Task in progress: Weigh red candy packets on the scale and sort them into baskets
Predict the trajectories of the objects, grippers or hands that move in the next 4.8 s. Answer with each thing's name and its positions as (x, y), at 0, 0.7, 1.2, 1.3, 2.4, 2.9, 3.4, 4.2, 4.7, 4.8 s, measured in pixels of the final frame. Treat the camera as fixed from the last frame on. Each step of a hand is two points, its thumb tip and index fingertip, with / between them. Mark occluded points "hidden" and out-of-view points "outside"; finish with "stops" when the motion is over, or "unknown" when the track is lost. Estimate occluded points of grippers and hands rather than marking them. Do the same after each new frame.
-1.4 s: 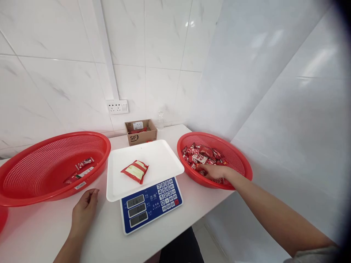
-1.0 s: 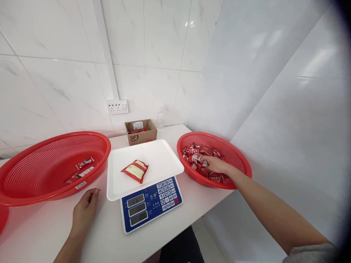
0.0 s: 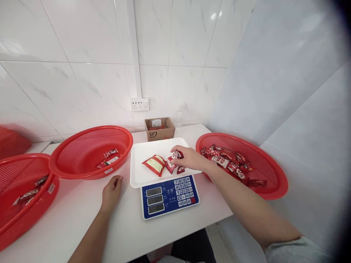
red and white candy packet: (177, 154) (183, 149) (177, 145) (174, 155) (173, 164) (178, 165) stops
dark red candy packet with white label: (171, 166) (170, 173) stops
right hand: (172, 161)/(170, 154) (179, 149)/(179, 146) (174, 146)/(173, 141) (171, 156)/(168, 151) (173, 168)/(168, 165) (223, 168)/(222, 167) unknown

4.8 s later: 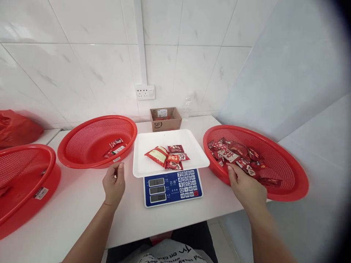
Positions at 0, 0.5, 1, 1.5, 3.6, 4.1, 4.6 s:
red plastic basket: (98, 141) (98, 141) (98, 141) (98, 141) hidden hidden outside
red plastic basket: (21, 180) (21, 180) (21, 180) (21, 180) (21, 180) (51, 153) (69, 136)
left hand: (123, 165)/(125, 164) (178, 158)/(181, 152) (189, 163)/(185, 154) (158, 155)/(162, 148) unknown

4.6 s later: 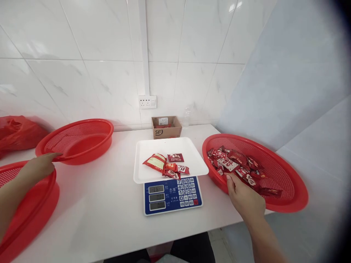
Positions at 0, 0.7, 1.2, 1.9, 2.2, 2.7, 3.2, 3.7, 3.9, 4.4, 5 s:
large red and yellow snack packet: (155, 161) (155, 161) (158, 162) (155, 155) (175, 183) (172, 182) (174, 177) (175, 182) (173, 185) (180, 186) (181, 180)
red plastic basket: (76, 141) (88, 146) (91, 153) stops
left hand: (53, 161)/(63, 153) (87, 163)/(94, 161) (141, 169)/(157, 161) (149, 152)/(150, 147) (168, 175)/(172, 168) (166, 182)/(166, 181) (166, 180)/(166, 168) (167, 185)/(164, 171) (167, 187)/(163, 172) (173, 187)/(175, 191) (175, 189)/(175, 186)
right hand: (229, 178)/(226, 176) (228, 178)/(227, 177) (229, 176)/(227, 176) (222, 173)/(221, 168) (173, 181)/(170, 182) (172, 185)/(167, 184) (177, 180)/(172, 187) (173, 189)/(171, 194) (179, 189)/(171, 188) (179, 182)/(172, 179) (182, 179)/(172, 175)

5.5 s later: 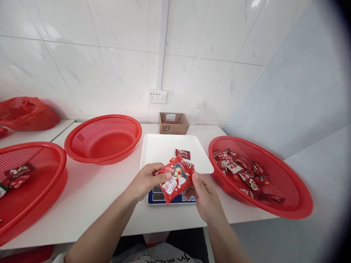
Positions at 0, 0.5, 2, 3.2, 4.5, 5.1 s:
large red and yellow snack packet: (176, 178) (173, 174) (182, 179) (180, 179) (183, 176) (184, 178)
left hand: (174, 174)/(168, 179) (174, 169)/(168, 164) (183, 186)/(177, 167) (179, 174)/(180, 176) (180, 179)/(177, 184) (182, 180)/(179, 185)
right hand: (193, 174)/(180, 179) (188, 175)/(177, 173) (189, 174)/(181, 182) (182, 178)/(180, 187) (183, 179)/(181, 185) (182, 180)/(182, 191)

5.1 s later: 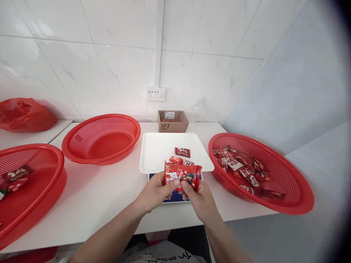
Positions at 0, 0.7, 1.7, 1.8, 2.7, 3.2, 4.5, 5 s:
large red and yellow snack packet: (183, 177) (176, 184) (178, 175) (180, 177) (175, 181) (177, 182) (103, 143) (103, 143)
bright red candy packet with orange print: (175, 160) (175, 160) (175, 160) (175, 160) (175, 160) (175, 160) (178, 161) (139, 135)
left hand: (181, 179)/(179, 184) (178, 177)/(176, 181) (176, 176)/(174, 182) (175, 175)/(175, 181) (171, 170)/(168, 176) (172, 172)/(174, 176) (173, 164)/(183, 157) (139, 138)/(143, 132)
right hand: (181, 179)/(182, 190) (177, 183)/(174, 189) (182, 180)/(178, 190) (181, 180)/(180, 190) (184, 176)/(176, 177) (183, 174)/(177, 177) (187, 165)/(182, 158) (187, 165)/(181, 158)

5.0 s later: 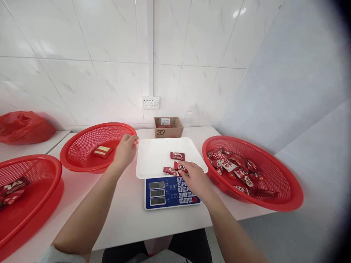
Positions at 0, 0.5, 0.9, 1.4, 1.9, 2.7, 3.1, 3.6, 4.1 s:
red and white candy packet: (180, 167) (179, 166) (176, 164) (176, 163) (176, 164) (170, 171) (172, 175) (160, 173) (155, 173)
dark red candy packet with white label: (170, 171) (172, 173) (170, 170) (168, 169) (150, 155) (104, 161) stops
left hand: (135, 145)/(140, 139) (171, 179)/(175, 173) (164, 170)/(170, 172) (163, 166)/(162, 163) (145, 158)/(141, 154) (171, 170)/(172, 167) (171, 174)/(169, 171) (157, 167)/(156, 168) (154, 167)/(153, 169)
right hand: (182, 169)/(177, 162) (181, 168)/(176, 162) (173, 173)/(171, 166) (181, 174)/(172, 172) (181, 170)/(177, 164) (174, 175)/(169, 167) (175, 173)/(179, 184) (177, 164)/(175, 171) (177, 159)/(173, 158)

